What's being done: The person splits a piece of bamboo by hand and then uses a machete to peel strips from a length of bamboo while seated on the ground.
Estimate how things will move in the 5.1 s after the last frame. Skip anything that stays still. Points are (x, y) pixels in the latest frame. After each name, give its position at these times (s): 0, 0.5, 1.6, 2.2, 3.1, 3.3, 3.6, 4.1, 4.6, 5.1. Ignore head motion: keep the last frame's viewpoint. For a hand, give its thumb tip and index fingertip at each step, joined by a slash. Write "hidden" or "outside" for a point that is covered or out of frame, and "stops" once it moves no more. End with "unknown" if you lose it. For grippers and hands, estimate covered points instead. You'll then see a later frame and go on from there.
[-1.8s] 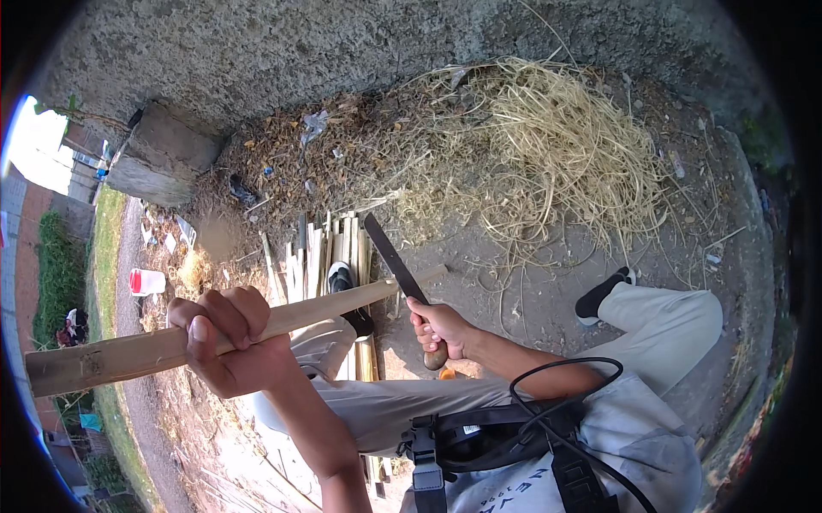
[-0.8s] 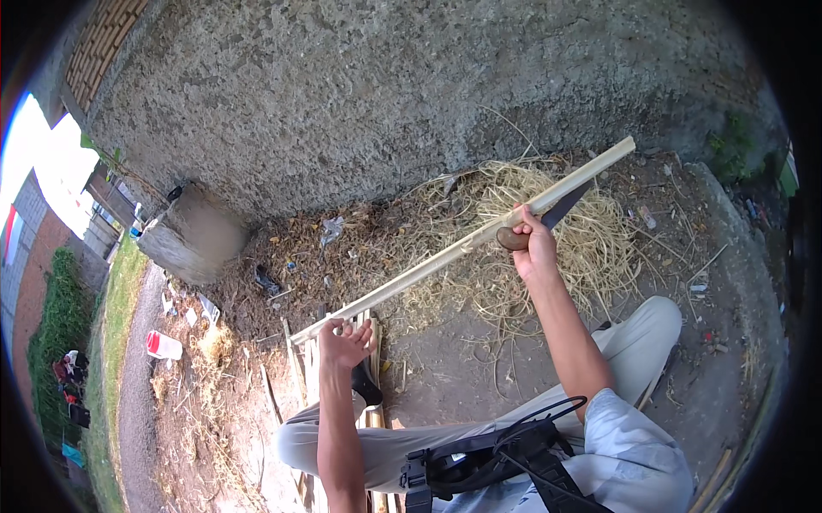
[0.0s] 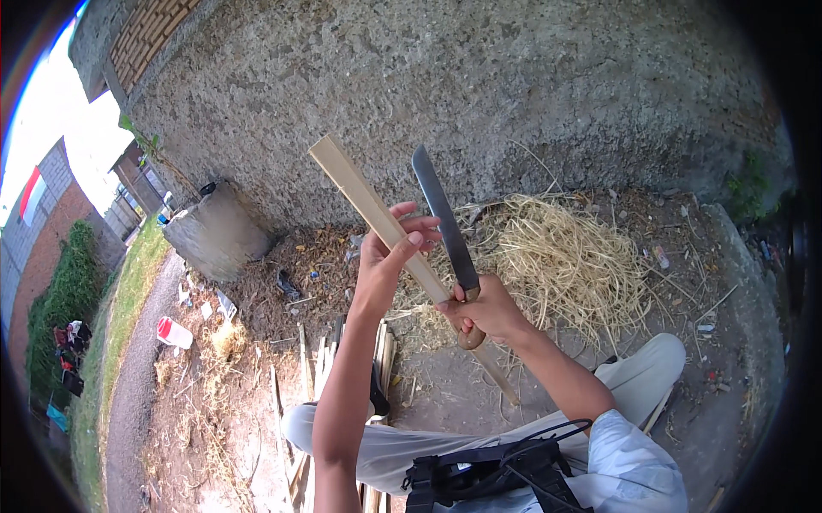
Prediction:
long flat bamboo slat: (421, 269) (383, 290) (401, 302) (406, 311) (410, 315) (411, 319) (399, 321) (380, 325) (367, 328) (363, 326)
machete with wooden handle: (453, 244) (453, 296) (416, 324) (411, 327) (429, 336) (413, 330) (433, 342) (383, 342) (391, 353) (404, 359)
left hand: (416, 226)/(413, 204) (367, 233)/(377, 236) (355, 260)/(362, 297) (356, 274)/(365, 305) (357, 286)/(364, 316) (357, 293)/(366, 322) (337, 296)/(344, 325) (315, 300)/(322, 334) (295, 297)/(310, 330) (291, 294)/(303, 328)
right hand: (441, 303)/(464, 299) (461, 322)/(475, 338) (441, 356)/(448, 367) (437, 352)/(443, 363) (438, 360)/(443, 369) (434, 362)/(436, 370) (440, 367)/(442, 375) (419, 372)/(423, 378) (420, 376)/(425, 381) (430, 378)/(434, 381)

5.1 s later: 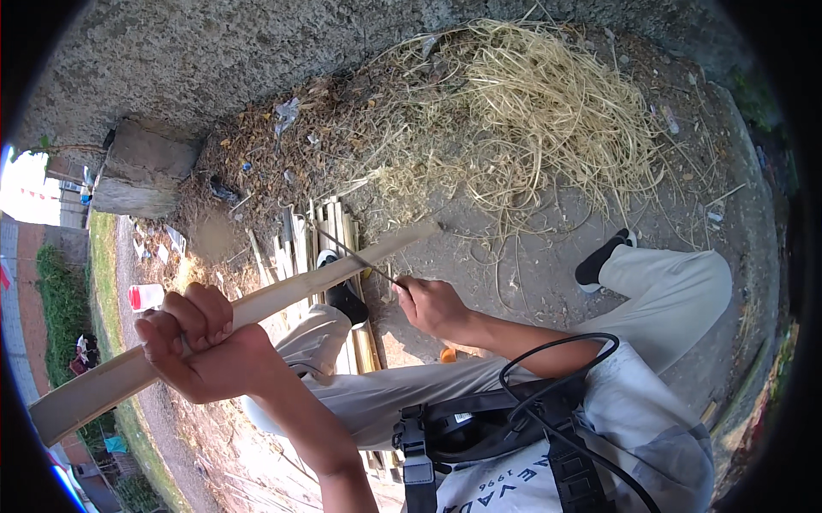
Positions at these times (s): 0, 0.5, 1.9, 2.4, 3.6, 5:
long flat bamboo slat: (267, 300) (257, 313) (267, 317) (258, 310) (273, 313) (264, 301)
machete with wooden handle: (367, 264) (327, 282) (390, 254) (393, 262) (353, 263) (376, 262)
left hand: (133, 321)/(181, 352) (137, 354)/(181, 353) (137, 352)/(193, 359) (135, 329)/(180, 342) (130, 345)/(195, 364) (129, 330)/(171, 343)
right hand: (406, 285)/(412, 284) (386, 302)/(393, 299) (413, 283)/(422, 289) (416, 289)/(427, 294) (402, 288)/(409, 293) (418, 287)/(423, 289)

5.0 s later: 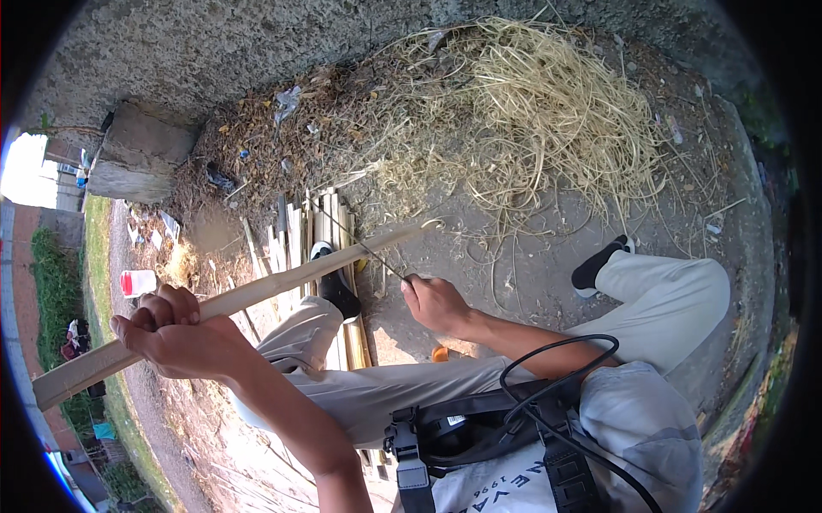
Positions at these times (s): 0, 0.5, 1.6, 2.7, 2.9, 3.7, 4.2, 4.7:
long flat bamboo slat: (256, 292) (250, 290) (261, 248) (243, 272) (247, 267) (245, 270) (237, 298) (221, 299)
machete with wooden handle: (374, 254) (380, 251) (466, 224) (431, 242) (449, 240) (453, 242) (454, 247) (476, 248)
left hand: (114, 319)/(157, 334) (114, 312)/(153, 326) (127, 253)/(153, 269) (115, 282)/(143, 297) (117, 279)/(147, 294) (119, 281)/(146, 294) (121, 317)/(165, 336) (133, 280)/(170, 299)
right hand: (415, 282)/(420, 284) (422, 273)/(430, 277) (462, 232)/(464, 231) (439, 250)/(446, 256) (449, 250)/(455, 256) (456, 263)/(461, 266) (460, 259)/(470, 264) (484, 261)/(493, 274)

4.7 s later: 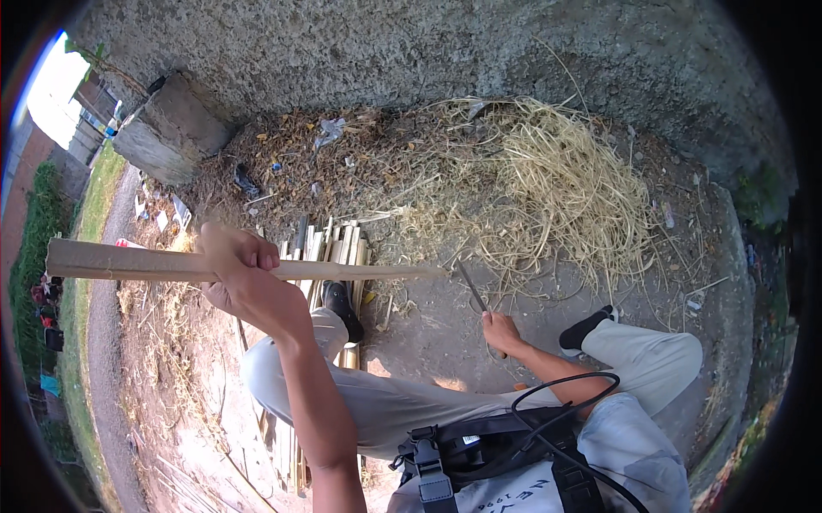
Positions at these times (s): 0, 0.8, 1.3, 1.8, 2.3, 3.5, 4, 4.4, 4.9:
long flat bamboo slat: (294, 271) (311, 281) (291, 275) (303, 283) (285, 313) (301, 320) (304, 320) (287, 326) (301, 322)
machete with wooden handle: (478, 299) (467, 303) (463, 302) (469, 295) (515, 236) (515, 239) (513, 238) (540, 258) (508, 231)
left hand: (207, 225)/(240, 256) (222, 253)/(252, 283) (188, 249)/(220, 273) (194, 265)/(226, 299) (117, 317)/(143, 341) (113, 325)/(137, 345) (115, 321)/(139, 347) (102, 335)/(124, 356) (101, 335)/(124, 353)
right hand: (483, 311)/(488, 325) (476, 315)/(482, 328) (470, 317)/(472, 328) (472, 308)/(471, 325) (497, 265)/(505, 263) (503, 273)/(507, 271) (509, 268)/(511, 270) (529, 284)/(529, 282) (500, 271)/(509, 269)

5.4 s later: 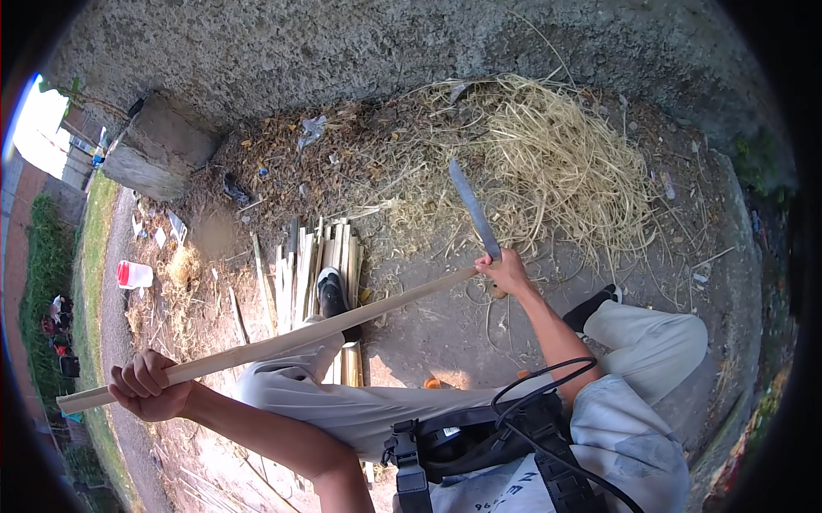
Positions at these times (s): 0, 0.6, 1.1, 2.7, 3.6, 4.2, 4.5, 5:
long flat bamboo slat: (279, 344) (272, 346) (289, 304) (318, 250) (309, 254) (312, 259) (247, 162) (243, 173)
machete with wooden handle: (480, 223) (517, 233) (468, 271) (407, 266) (391, 255) (388, 252) (391, 241) (377, 229)
left hand: (108, 380)/(133, 392) (111, 383)/(137, 393) (151, 300)/(178, 292) (195, 196)/(274, 194) (200, 185)/(274, 179) (212, 180)/(280, 177) (233, 177)/(304, 178) (236, 192)/(307, 187)
right hand: (478, 264)/(490, 261) (502, 260)/(509, 262) (471, 283)/(482, 288) (436, 300)/(436, 306) (417, 285)/(412, 294) (413, 284)/(406, 293) (406, 282)/(398, 288) (398, 277)/(396, 290)

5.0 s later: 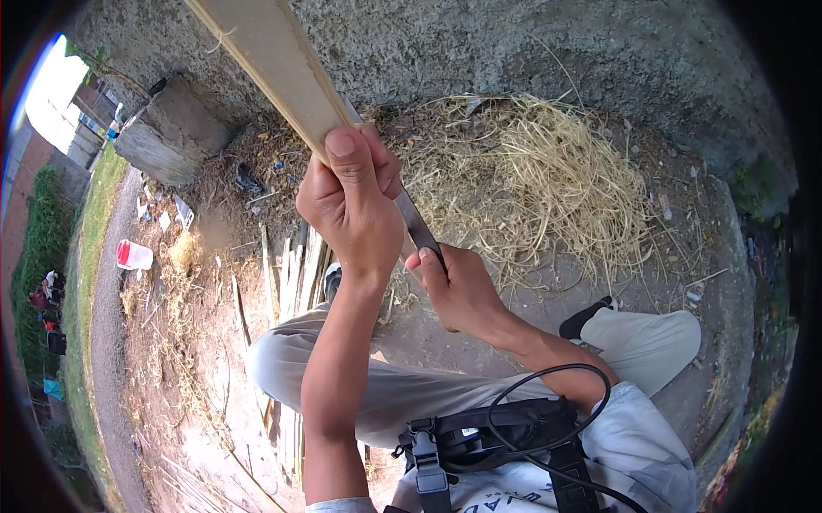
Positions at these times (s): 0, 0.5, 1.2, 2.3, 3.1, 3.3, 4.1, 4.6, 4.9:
long flat bamboo slat: (334, 124) (396, 220) (402, 231) (395, 225) (358, 214) (337, 221) (370, 224) (358, 219) (367, 226)
machete with wooden handle: (408, 215) (411, 230) (414, 232) (415, 238) (402, 252) (418, 276) (437, 294) (415, 269) (439, 294)
left hand: (336, 134)/(380, 151) (323, 131)/(370, 153) (326, 123)/(373, 149) (322, 119)/(369, 138) (236, 165)/(302, 163) (209, 190)/(276, 186) (239, 210)/(312, 196) (229, 180)/(291, 181) (225, 199)/(301, 202)
right hand: (425, 260)/(420, 275) (428, 267)/(423, 281) (425, 267)/(416, 277) (427, 277)/(423, 288) (428, 285)/(424, 277) (437, 301)/(433, 289) (447, 308)/(448, 313) (432, 299)/(426, 304) (445, 307)/(442, 310)

